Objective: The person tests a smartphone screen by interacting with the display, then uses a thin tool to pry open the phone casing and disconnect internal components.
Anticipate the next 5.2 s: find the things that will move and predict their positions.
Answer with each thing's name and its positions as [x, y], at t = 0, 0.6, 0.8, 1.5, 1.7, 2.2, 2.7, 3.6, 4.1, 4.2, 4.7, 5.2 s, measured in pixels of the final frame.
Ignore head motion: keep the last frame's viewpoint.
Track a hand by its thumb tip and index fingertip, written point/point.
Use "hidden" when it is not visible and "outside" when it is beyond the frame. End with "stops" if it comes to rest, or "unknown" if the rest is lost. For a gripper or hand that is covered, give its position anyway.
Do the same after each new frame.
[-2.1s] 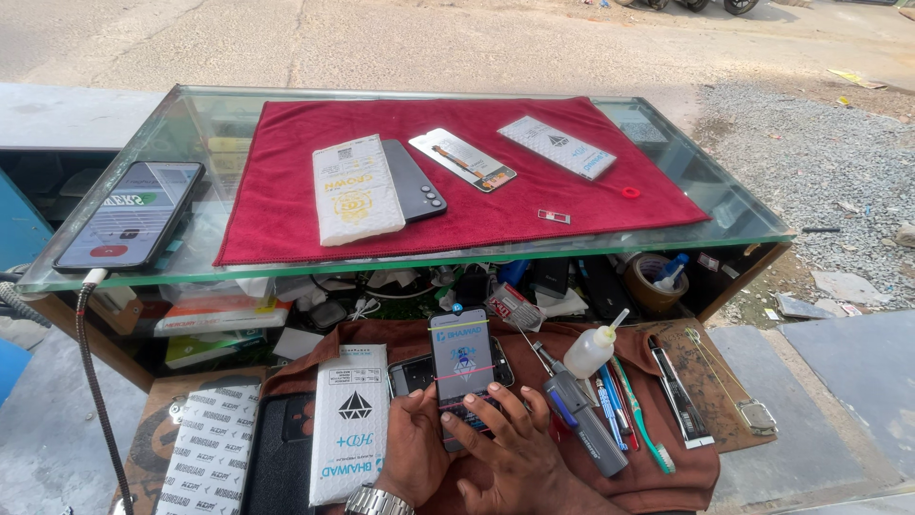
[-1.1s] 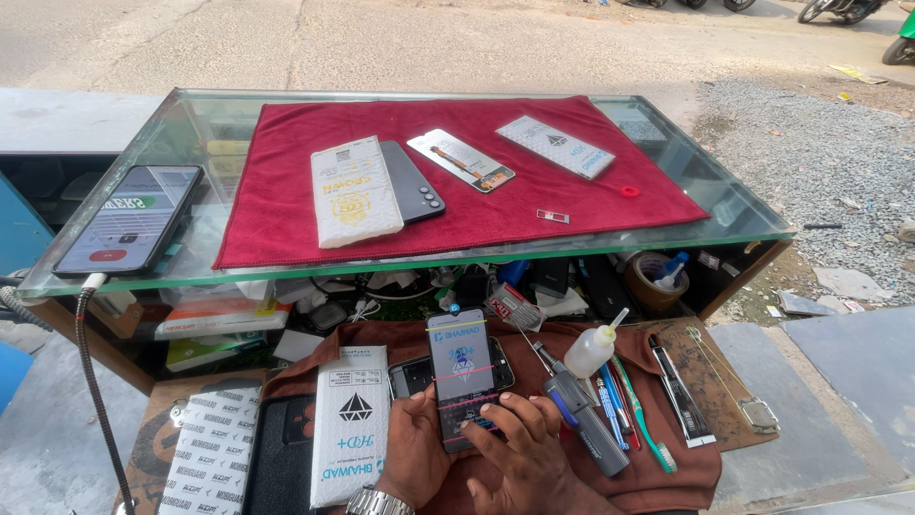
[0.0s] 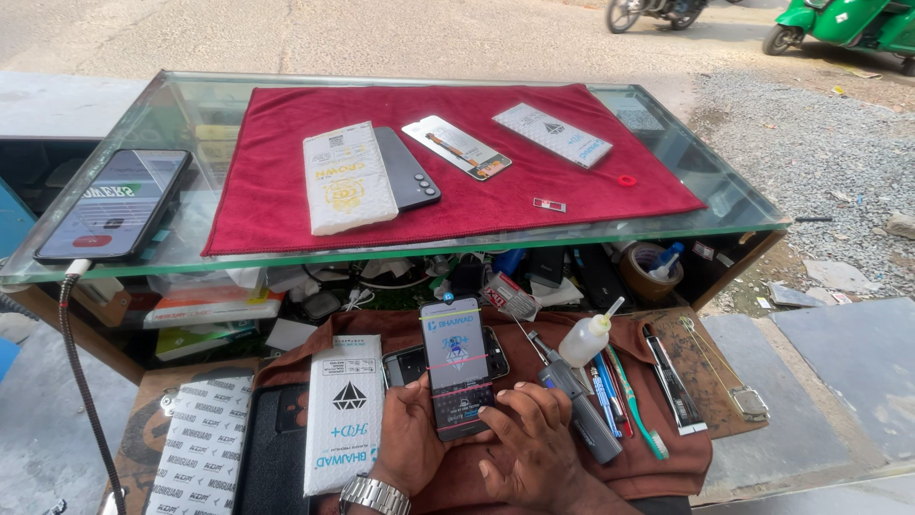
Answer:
right hand: [478, 462]/[485, 411] [484, 458]/[491, 407] [486, 455]/[496, 404] [480, 465]/[483, 414] [479, 467]/[483, 414] [475, 468]/[478, 414] [469, 476]/[468, 417] [483, 454]/[490, 407] [485, 443]/[490, 408] stops

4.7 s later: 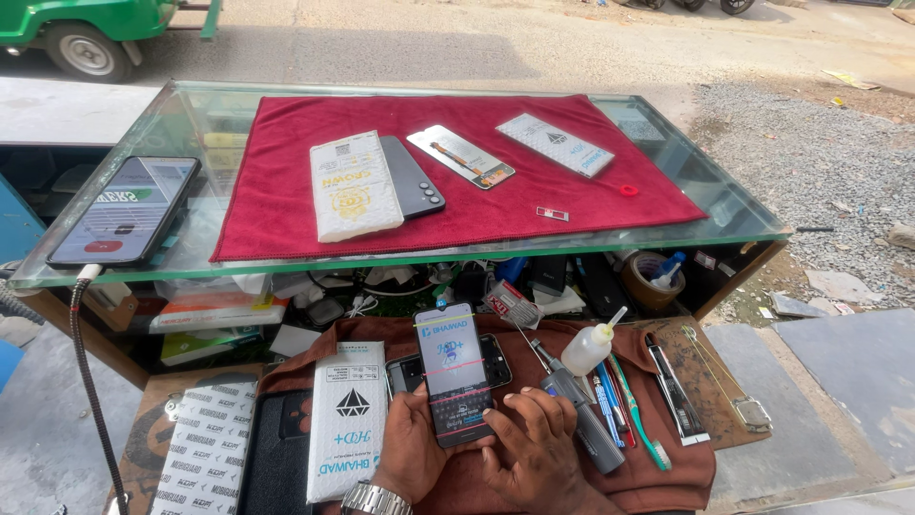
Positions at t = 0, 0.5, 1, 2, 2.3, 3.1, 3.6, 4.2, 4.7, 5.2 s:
left hand: [418, 391]/[463, 378] [420, 387]/[467, 382] [424, 386]/[466, 380] [461, 416]/[476, 384] [454, 422]/[479, 386] [422, 388]/[466, 378] [418, 388]/[464, 380] [423, 391]/[468, 377] [421, 385]/[465, 380] [418, 385]/[464, 382]
right hand: [484, 449]/[489, 413] [486, 449]/[491, 414] [486, 448]/[491, 414] [487, 453]/[506, 385] [477, 465]/[480, 402] [481, 466]/[492, 411] [475, 474]/[472, 413] [478, 468]/[480, 409] [475, 482]/[478, 430] [474, 478]/[471, 421]

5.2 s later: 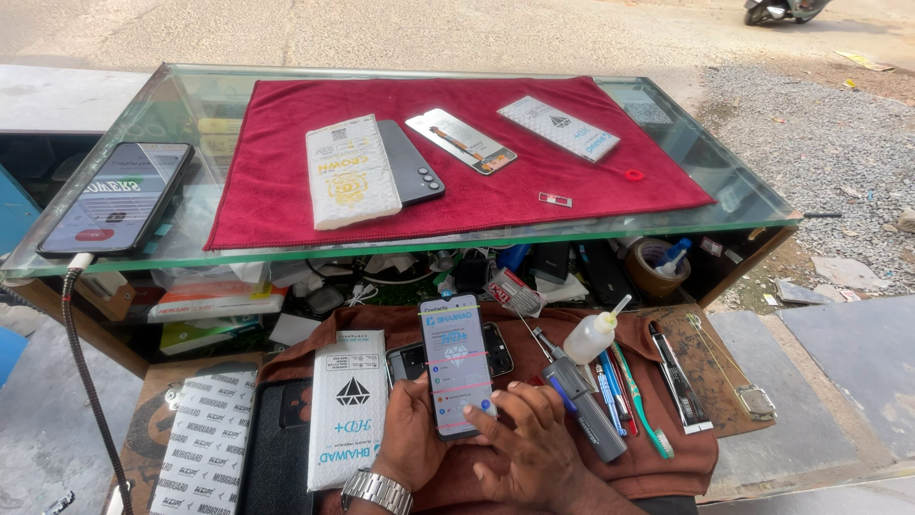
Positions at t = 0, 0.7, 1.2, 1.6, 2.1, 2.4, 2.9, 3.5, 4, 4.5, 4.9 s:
left hand: [417, 375]/[464, 372] [423, 378]/[470, 374] [426, 378]/[472, 376] [438, 384]/[476, 374] [415, 374]/[461, 368] [415, 374]/[461, 365] [415, 373]/[462, 363] [415, 374]/[462, 365] [410, 376]/[461, 361] [402, 376]/[455, 361] [402, 376]/[455, 360]
right hand: [474, 468]/[470, 411] [475, 460]/[478, 402] [476, 464]/[483, 409] [486, 442]/[507, 375] [463, 473]/[461, 423] [461, 468]/[467, 417] [458, 473]/[456, 419] [458, 473]/[454, 421] [479, 439]/[490, 395] [460, 471]/[456, 422] [459, 454]/[458, 389]

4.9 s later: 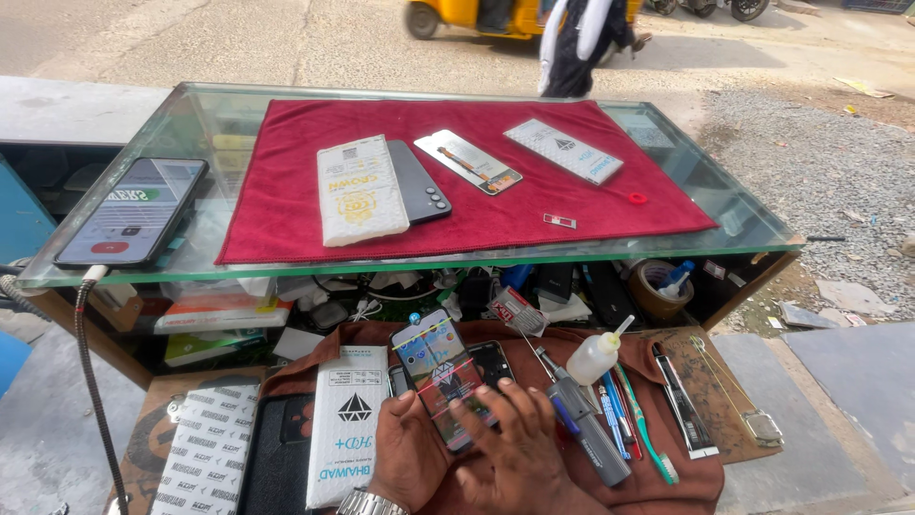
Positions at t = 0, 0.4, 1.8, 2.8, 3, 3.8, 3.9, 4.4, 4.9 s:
right hand: [460, 472]/[461, 405] [463, 458]/[471, 394] [409, 427]/[421, 351] [486, 489]/[490, 431] [456, 503]/[454, 440] [417, 408]/[428, 337] [416, 433]/[423, 361] [471, 510]/[466, 448] [472, 447]/[483, 386]

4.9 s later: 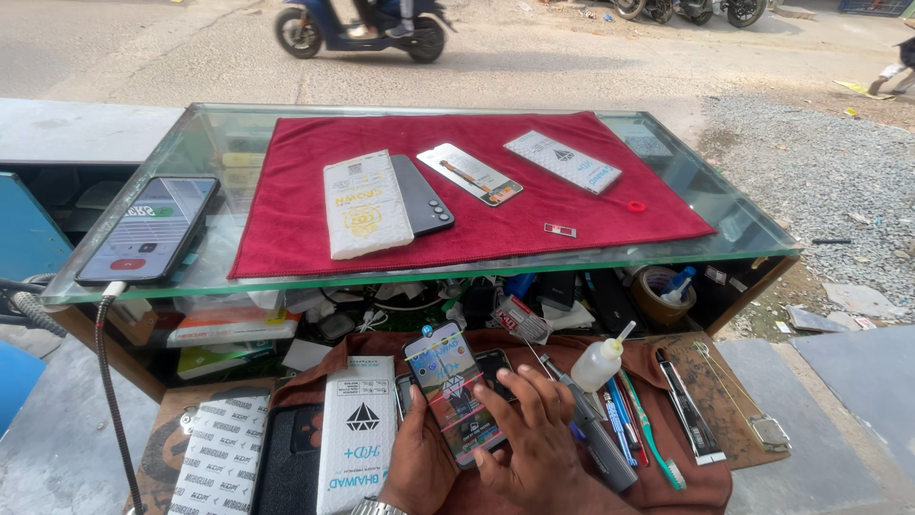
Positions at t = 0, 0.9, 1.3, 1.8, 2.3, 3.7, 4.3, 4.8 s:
left hand: [410, 387]/[461, 375] [401, 385]/[463, 382] [404, 386]/[467, 379] [406, 388]/[469, 389] [404, 383]/[472, 384] [405, 384]/[475, 387] [408, 386]/[473, 388] [413, 387]/[473, 396]
right hand: [476, 451]/[486, 390] [471, 494]/[465, 445] [482, 473]/[486, 421] [490, 462]/[500, 424] [476, 486]/[473, 442] [493, 462]/[506, 401] [490, 427]/[485, 376] [497, 413]/[479, 395]

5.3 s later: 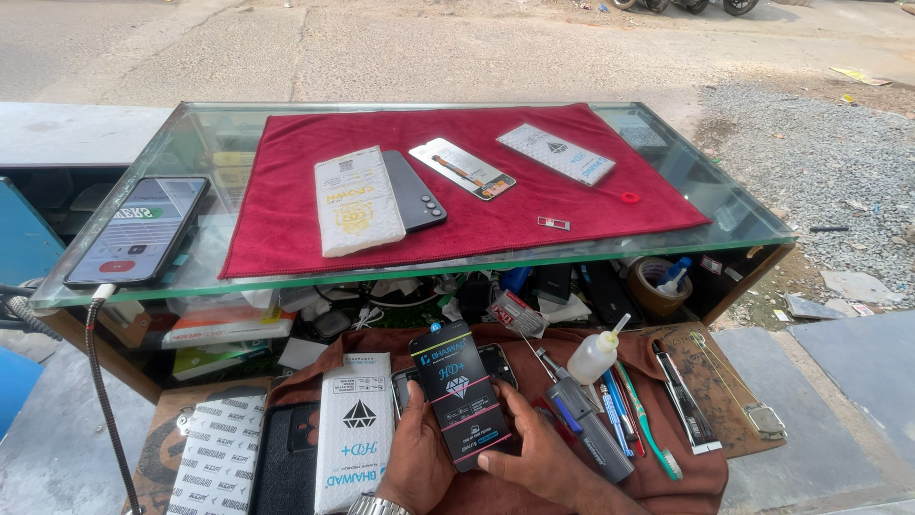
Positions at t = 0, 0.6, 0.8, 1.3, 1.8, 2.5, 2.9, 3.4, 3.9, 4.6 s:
smartphone with rubber bands and printed screen film: [459, 395] [462, 396] [463, 396] [462, 393] [460, 394] [462, 397] [472, 415] [444, 421] stops
left hand: [408, 384]/[465, 384] [414, 386]/[462, 384] [416, 387]/[464, 386] [416, 384]/[474, 387] [414, 384]/[468, 386] [416, 384]/[476, 384] [425, 386]/[494, 389] [408, 384]/[474, 390] [413, 386]/[477, 397] [418, 387]/[481, 401]
right hand: [482, 459]/[486, 383] [483, 436]/[488, 386] [486, 426]/[477, 398] [483, 434]/[477, 396] [491, 461]/[475, 401] [501, 414]/[481, 434] [516, 379]/[492, 394] [488, 404]/[476, 411] [485, 411]/[474, 416] [485, 418]/[475, 419]

